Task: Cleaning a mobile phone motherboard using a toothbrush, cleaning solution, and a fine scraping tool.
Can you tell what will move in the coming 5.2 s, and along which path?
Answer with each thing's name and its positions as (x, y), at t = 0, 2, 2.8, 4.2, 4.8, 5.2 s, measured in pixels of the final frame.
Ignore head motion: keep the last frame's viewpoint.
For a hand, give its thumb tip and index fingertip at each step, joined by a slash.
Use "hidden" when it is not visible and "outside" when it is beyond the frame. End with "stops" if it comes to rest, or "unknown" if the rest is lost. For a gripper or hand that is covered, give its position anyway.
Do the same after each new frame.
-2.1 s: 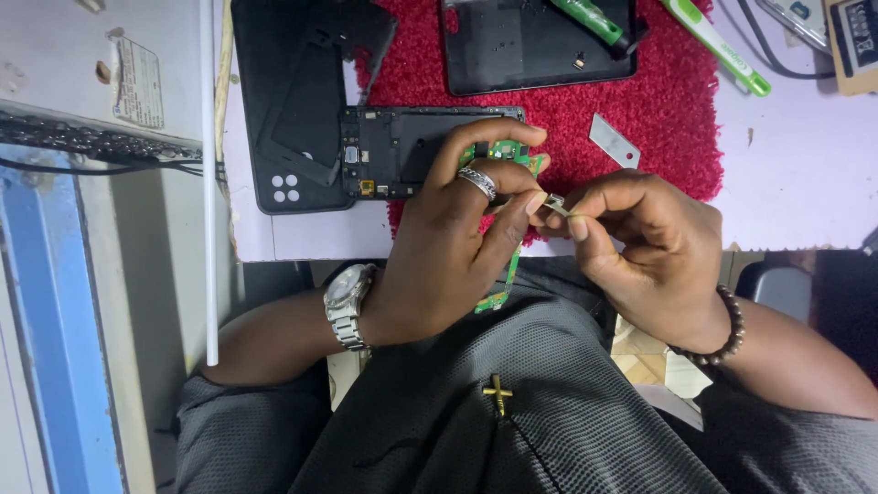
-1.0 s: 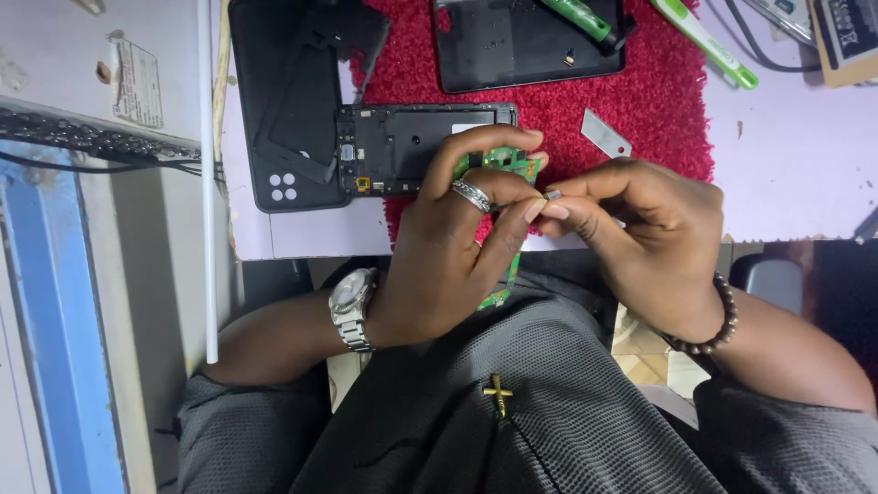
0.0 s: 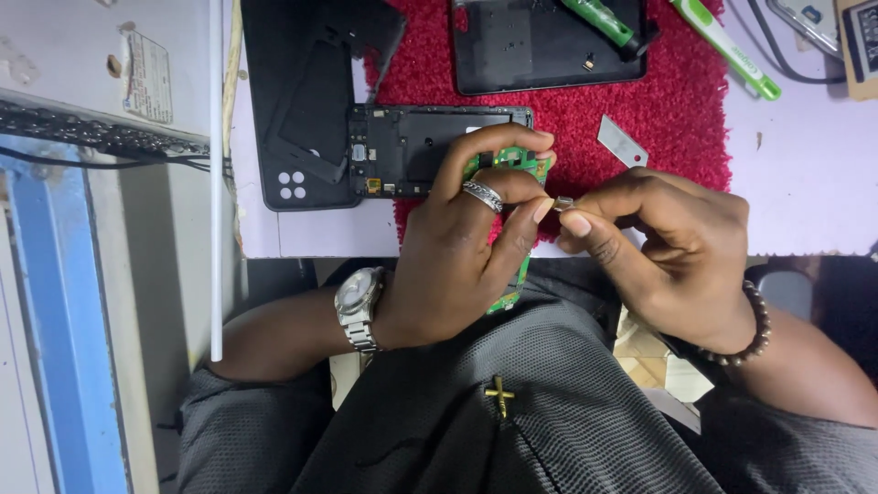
green phone motherboard: (519, 170) (527, 181) (531, 209) (536, 218) (537, 200) (535, 208)
small phone camera module: (562, 203) (556, 194) (668, 95) (653, 79) stops
metal scraping blade: (621, 141) (621, 141) (621, 141) hidden (598, 164) (594, 169)
left hand: (539, 196)/(545, 200) (540, 195)/(540, 204) (546, 211)/(560, 129) (565, 218)/(585, 197) (551, 211)/(555, 187) (545, 191)/(560, 191)
right hand: (567, 221)/(571, 220) outside (679, 103)/(692, 66) (592, 133)/(627, 131) (611, 170)/(610, 162) (601, 167)/(605, 168)

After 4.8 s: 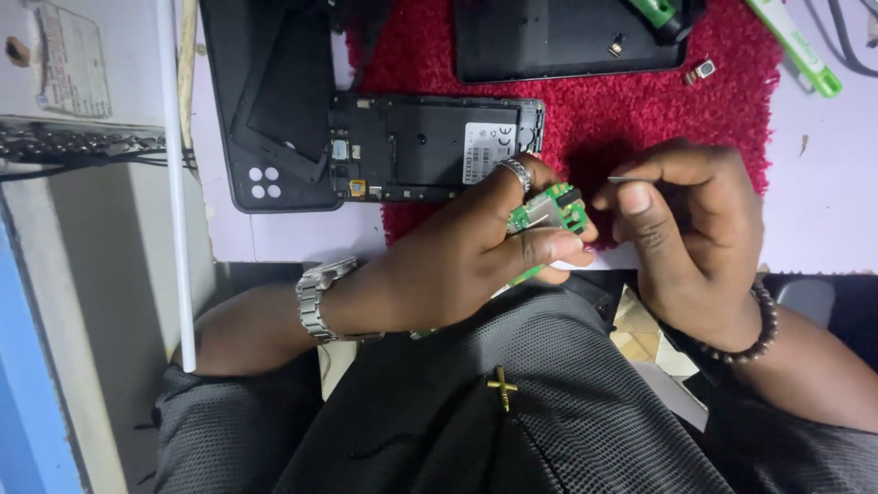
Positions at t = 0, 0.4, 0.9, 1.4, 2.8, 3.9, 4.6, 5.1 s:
green phone motherboard: (549, 220) (546, 232) (565, 233) (555, 228) (555, 229) (564, 235) stops
metal scraping blade: (624, 178) (615, 181) (617, 196) (585, 190) (578, 191) (589, 198) (629, 204) (629, 205)
left hand: (565, 239)/(570, 201) (560, 218)/(576, 209) (567, 243)/(593, 222) (552, 213)/(566, 193) (552, 216)/(568, 202) (559, 221)/(563, 209) (562, 228)/(567, 221) (562, 228)/(565, 222)
right hand: (639, 187)/(639, 174) (627, 179)/(631, 179) (628, 195)/(626, 193) (603, 190)/(608, 192) (595, 190)/(598, 204) (601, 195)/(604, 205) (594, 200)/(609, 207) (592, 204)/(604, 209)

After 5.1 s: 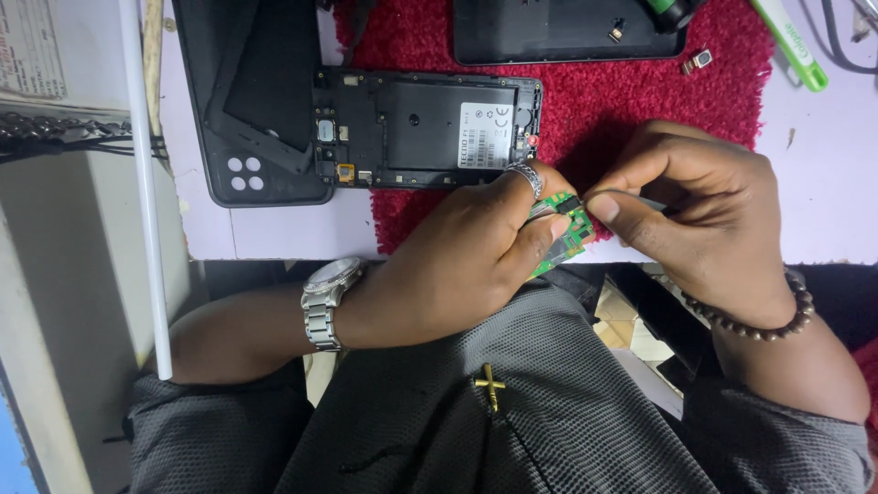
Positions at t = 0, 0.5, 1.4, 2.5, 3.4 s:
green phone motherboard: (562, 236) (558, 236) (555, 255) (535, 191) (520, 166)
metal scraping blade: (634, 200) (621, 208) hidden hidden (558, 108)
left hand: (561, 223)/(563, 218) (560, 224)/(558, 212) (557, 282)/(578, 219) (521, 210)/(546, 138) (497, 175)/(525, 103)
right hand: (589, 199)/(602, 204) (573, 203)/(595, 200) (588, 259)/(619, 243) (596, 158)/(617, 135) (547, 133)/(561, 69)

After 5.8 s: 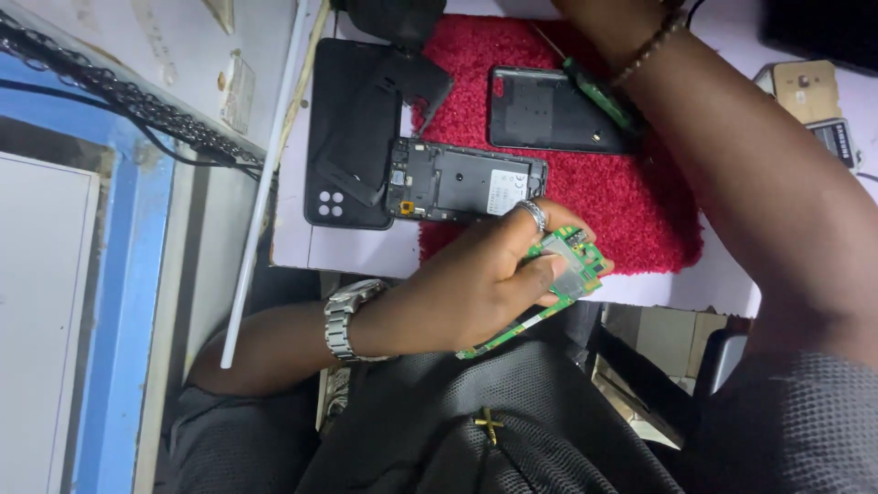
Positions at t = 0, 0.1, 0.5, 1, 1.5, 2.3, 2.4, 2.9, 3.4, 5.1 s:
green phone motherboard: (565, 272) (567, 270) (568, 283) (543, 224) (531, 202) (532, 208) (532, 208) (533, 211) (534, 215) (561, 276)
clear bottle of red cleaning solution: hidden hidden (729, 97) (630, 140) (610, 174) (603, 175) (604, 175) (603, 171) (596, 174) hidden
left hand: (557, 261)/(578, 231) (556, 261)/(578, 235) (565, 277)/(589, 251) (538, 220)/(559, 168) (525, 190)/(540, 147) (526, 195)/(528, 137) (526, 195)/(526, 135) (531, 197)/(526, 134) (528, 199)/(525, 138) (556, 268)/(581, 222)

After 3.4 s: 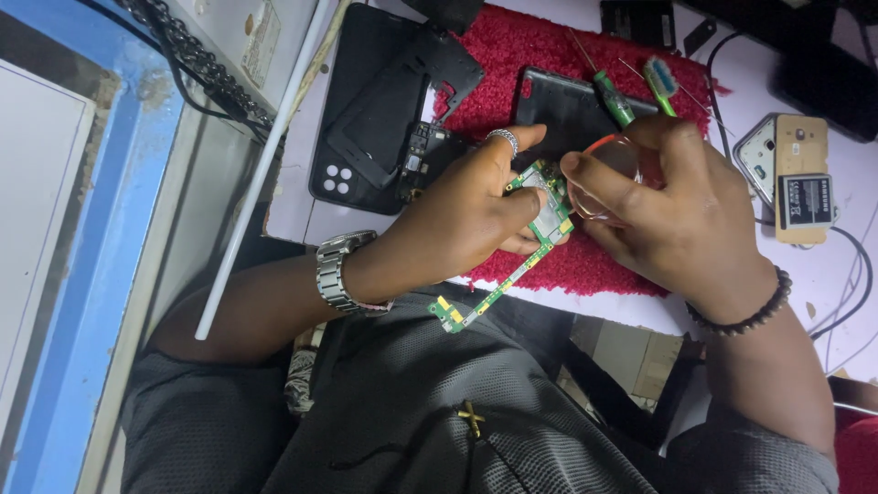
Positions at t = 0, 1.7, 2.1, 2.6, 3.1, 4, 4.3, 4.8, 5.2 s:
green phone motherboard: (543, 210) (558, 276) (558, 272) (561, 261) (566, 266) (567, 261) (566, 262) (565, 260) (574, 272)
green and white toothbrush: (664, 96) (664, 96) (664, 96) (666, 213) (633, 222) (628, 221) (647, 220) (645, 183) (649, 215)
left hand: (543, 192)/(543, 131) (558, 266)/(583, 226) (557, 264)/(583, 221) (569, 254)/(581, 217) (568, 264)/(583, 222) (568, 269)/(590, 208) (569, 259)/(586, 187) (564, 261)/(587, 177) (576, 272)/(585, 188)
right hand: (576, 195)/(577, 160) (682, 6)/(705, 20) (682, 175)/(706, 172) (681, 195)/(675, 198) (640, 216)/(666, 206) (632, 212)/(654, 206) (651, 217)/(677, 204) (655, 177)/(657, 173) unknown

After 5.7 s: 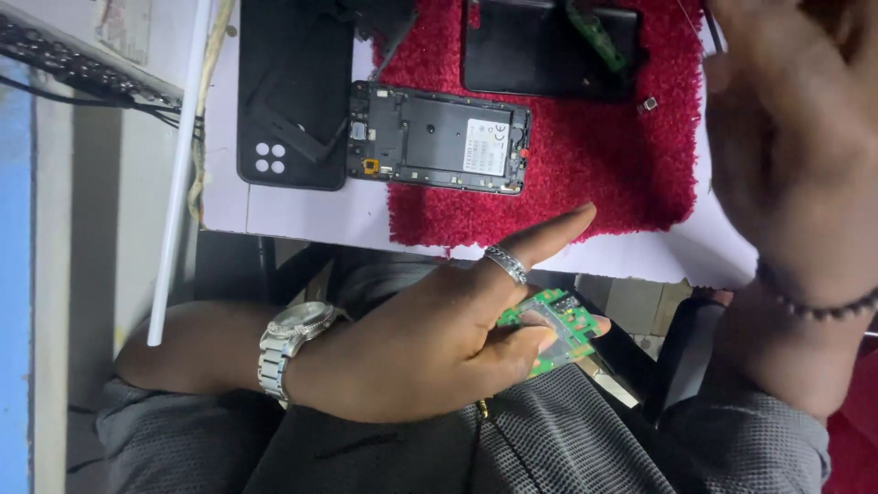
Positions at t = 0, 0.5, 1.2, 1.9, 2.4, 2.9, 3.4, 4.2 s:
green phone motherboard: (551, 332) (523, 224) (521, 238) (526, 234) (522, 226) (527, 227) (522, 234) (515, 224)
green and white toothbrush: (629, 208) (637, 258) (583, 242) (603, 222) (558, 243) (638, 221) (563, 240) (569, 231)
left hand: (529, 341)/(588, 207) (529, 247)/(519, 106) (526, 247)/(524, 133) (530, 249)/(522, 129) (516, 237)/(524, 130) (523, 239)/(529, 132) (519, 247)/(529, 136) (516, 230)/(514, 120)
right hand: (734, 39)/outside (674, 279)/(652, 263) (618, 263)/(590, 243) (600, 274)/(593, 226) (581, 261)/(554, 245) (642, 239)/(645, 224) (587, 262)/(559, 242) (588, 249)/(566, 228)

